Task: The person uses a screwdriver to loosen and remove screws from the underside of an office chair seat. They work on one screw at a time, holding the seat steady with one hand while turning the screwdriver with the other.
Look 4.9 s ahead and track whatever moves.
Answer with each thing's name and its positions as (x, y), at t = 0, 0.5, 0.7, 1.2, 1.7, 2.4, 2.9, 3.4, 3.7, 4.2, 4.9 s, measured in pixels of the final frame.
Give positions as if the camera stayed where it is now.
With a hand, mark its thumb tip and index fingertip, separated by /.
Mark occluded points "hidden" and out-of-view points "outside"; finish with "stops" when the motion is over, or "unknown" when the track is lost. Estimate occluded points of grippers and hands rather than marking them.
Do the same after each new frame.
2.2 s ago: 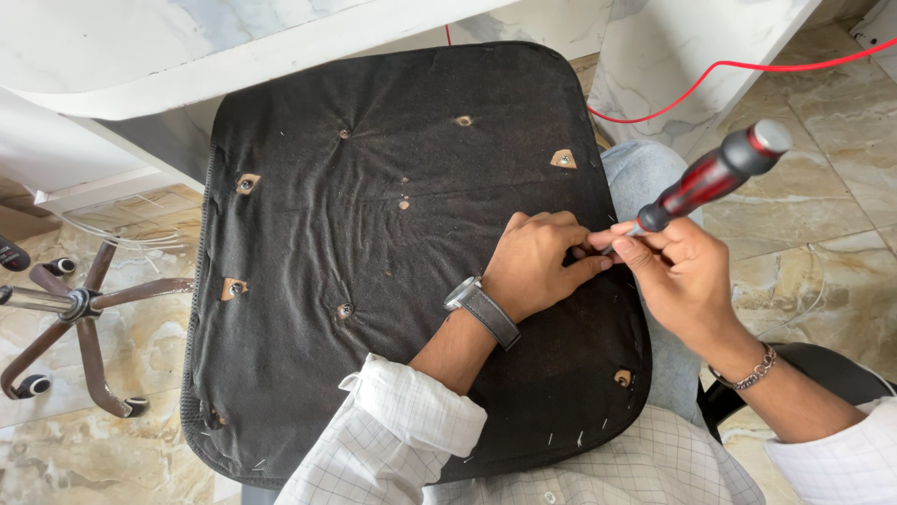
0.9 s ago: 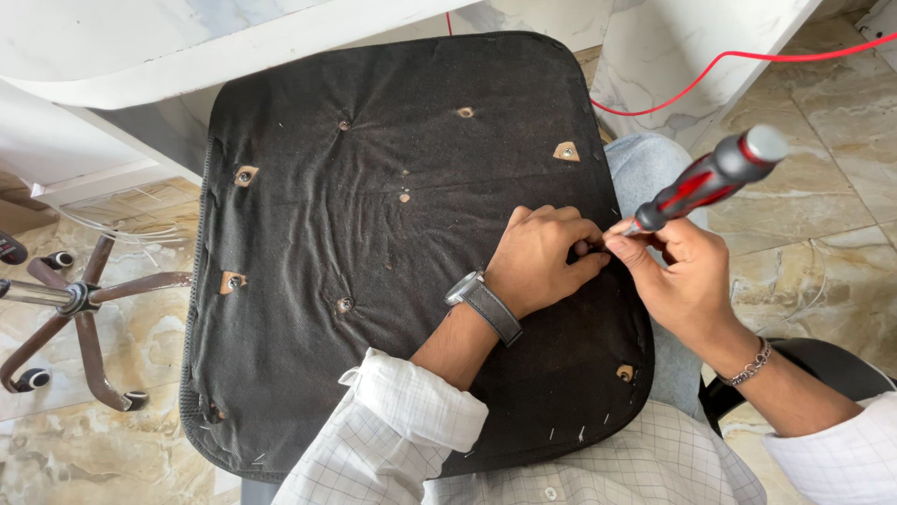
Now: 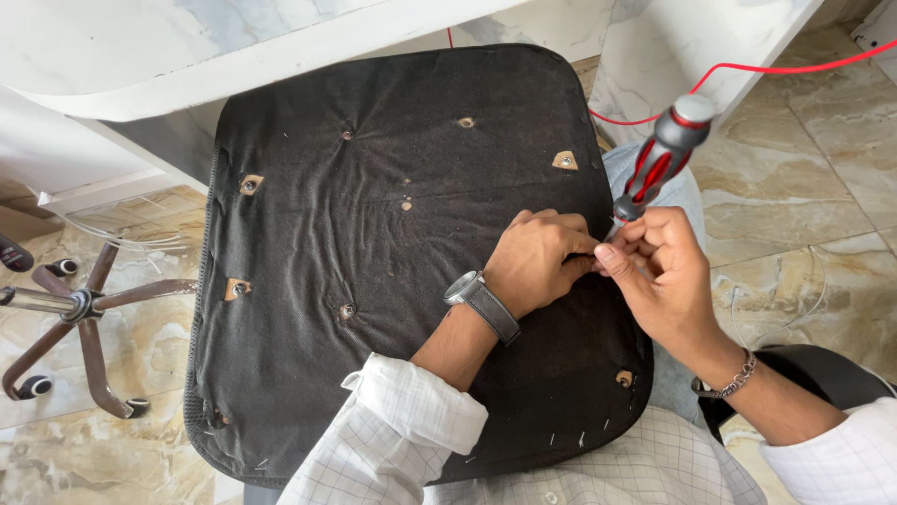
red and grey screwdriver: (650, 171) (686, 182) (688, 179) (692, 173) (688, 181) (670, 196) (674, 192) (682, 190) (665, 201) (677, 194) (685, 201)
right hand: (604, 252)/(628, 236) (610, 243)/(618, 234) (614, 240)/(607, 232) (626, 233)/(620, 228) (619, 238)/(615, 235) (611, 244)/(606, 229) (616, 242)/(603, 235) (617, 241)/(605, 236) (606, 243)/(611, 239) (607, 239)/(612, 236) (612, 243)/(603, 238)

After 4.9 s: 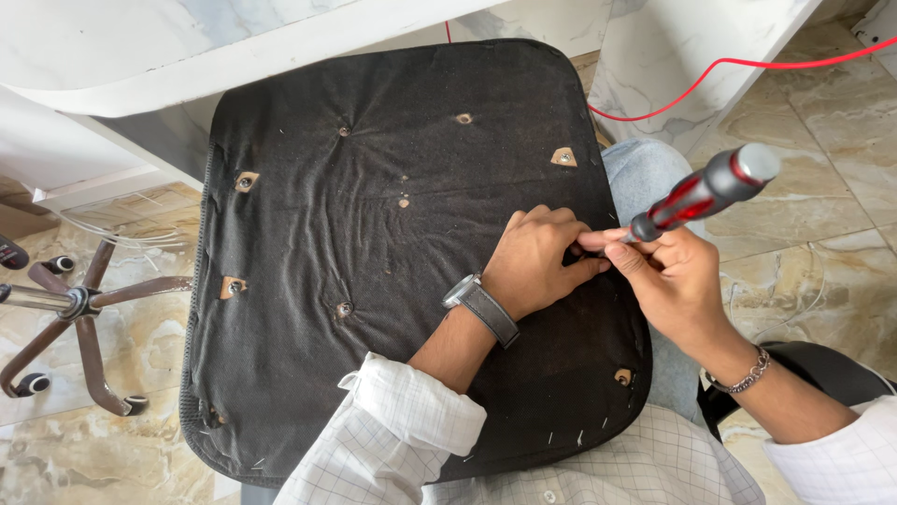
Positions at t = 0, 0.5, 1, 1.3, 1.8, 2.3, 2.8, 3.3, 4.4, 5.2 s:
red and grey screwdriver: (685, 202) (700, 196) (717, 203) (703, 189) (697, 193) (683, 209) (666, 223) (645, 208) (617, 186) (684, 192)

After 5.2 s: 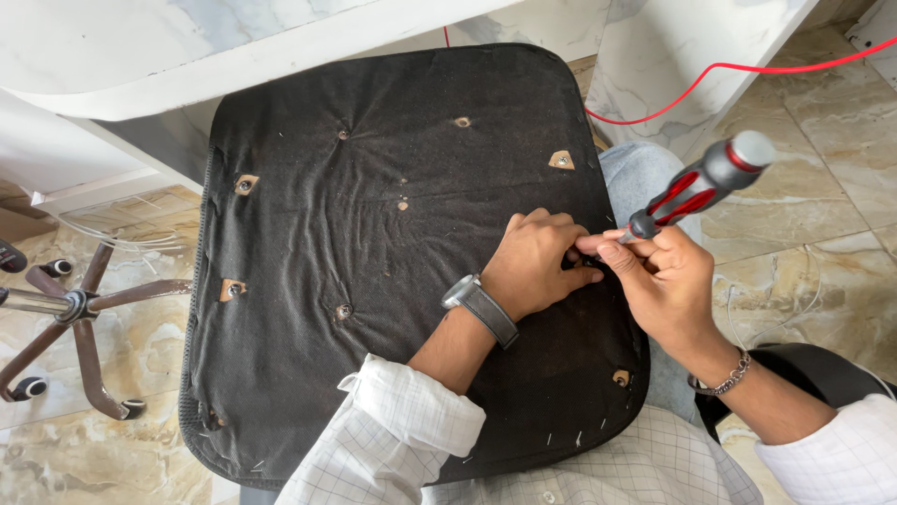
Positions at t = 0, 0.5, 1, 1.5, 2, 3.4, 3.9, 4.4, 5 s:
red and grey screwdriver: (681, 196) (688, 196) (726, 260) (691, 291) (707, 298) (699, 294) (695, 297) (680, 304) (685, 304)
small black screw: hidden hidden (575, 229) (555, 243) (564, 241) (559, 239) (551, 251) stops
left hand: (597, 278)/(584, 255) (602, 273)/(590, 247) (555, 248)/(544, 239) (554, 268)/(550, 237) (568, 255)/(568, 239) (565, 276)/(553, 246) (558, 271)/(557, 252) (557, 258)/(539, 240) (548, 261)/(558, 238)
right hand: (606, 242)/(609, 239) (606, 241)/(612, 234) (604, 230)/(622, 238) (586, 253)/(589, 257) (610, 249)/(612, 256) (597, 246)/(590, 246) (590, 257)/(580, 256) (583, 262)/(590, 259) (586, 260)/(589, 259)

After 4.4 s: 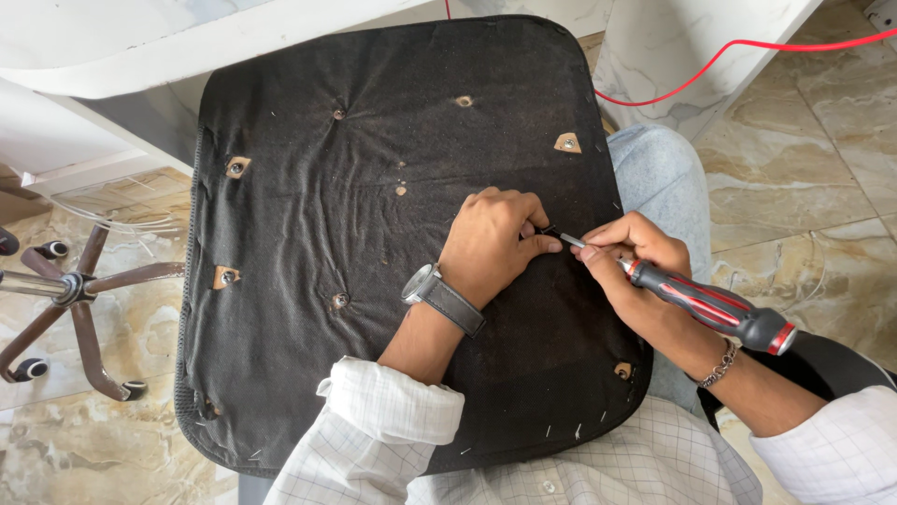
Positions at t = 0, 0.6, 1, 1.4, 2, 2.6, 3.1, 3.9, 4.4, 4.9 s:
red and grey screwdriver: (684, 293) (689, 293) (686, 292) (689, 291) (698, 285) (698, 277) (690, 287) (685, 283) (692, 279) (695, 280)
left hand: (558, 245)/(539, 227) (548, 249)/(559, 224) (549, 251)/(556, 228) (549, 252)/(556, 228) (548, 254)/(555, 230) (549, 255)/(556, 231) (551, 253)/(558, 230) stops

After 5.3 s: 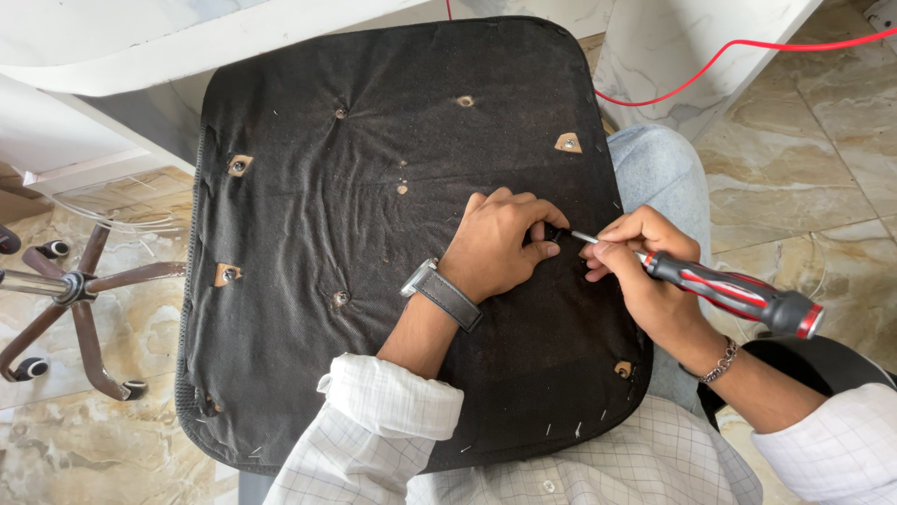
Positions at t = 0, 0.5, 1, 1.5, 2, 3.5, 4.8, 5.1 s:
red and grey screwdriver: (708, 283) (705, 281) (697, 288) (681, 294) (687, 291) (691, 294) (686, 295) (686, 303)
left hand: (557, 254)/(561, 230) (554, 260)/(558, 231) (558, 236)/(563, 235) (561, 242)/(564, 230) (558, 245)/(576, 242) (551, 240)/(563, 226) (556, 234)/(559, 227) (549, 228)/(559, 228)
right hand: (604, 241)/(604, 247) (600, 245)/(601, 249) (593, 249)/(593, 253) (583, 249)/(590, 249) (585, 253)/(589, 252) (588, 251)/(592, 248) (585, 252)/(589, 252) (582, 258)/(586, 254)

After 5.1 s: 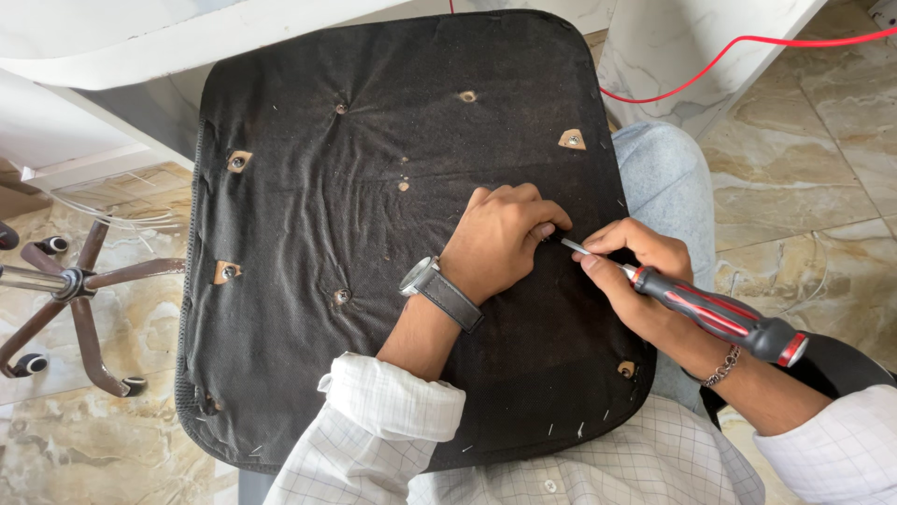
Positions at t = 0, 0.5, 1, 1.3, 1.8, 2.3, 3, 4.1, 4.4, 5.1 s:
red and grey screwdriver: (691, 303) (676, 300) (683, 295) (692, 293) (695, 296) (698, 300) (702, 299) (688, 304) (696, 308) (714, 286)
left hand: (553, 226)/(563, 226) (561, 249)/(565, 229) (574, 256)/(571, 236) (573, 261)/(572, 231) (571, 261)/(566, 233) (565, 261)/(556, 233) (561, 259)/(554, 235) (562, 264)/(570, 240) (572, 260)/(569, 234) (562, 261)/(567, 233)

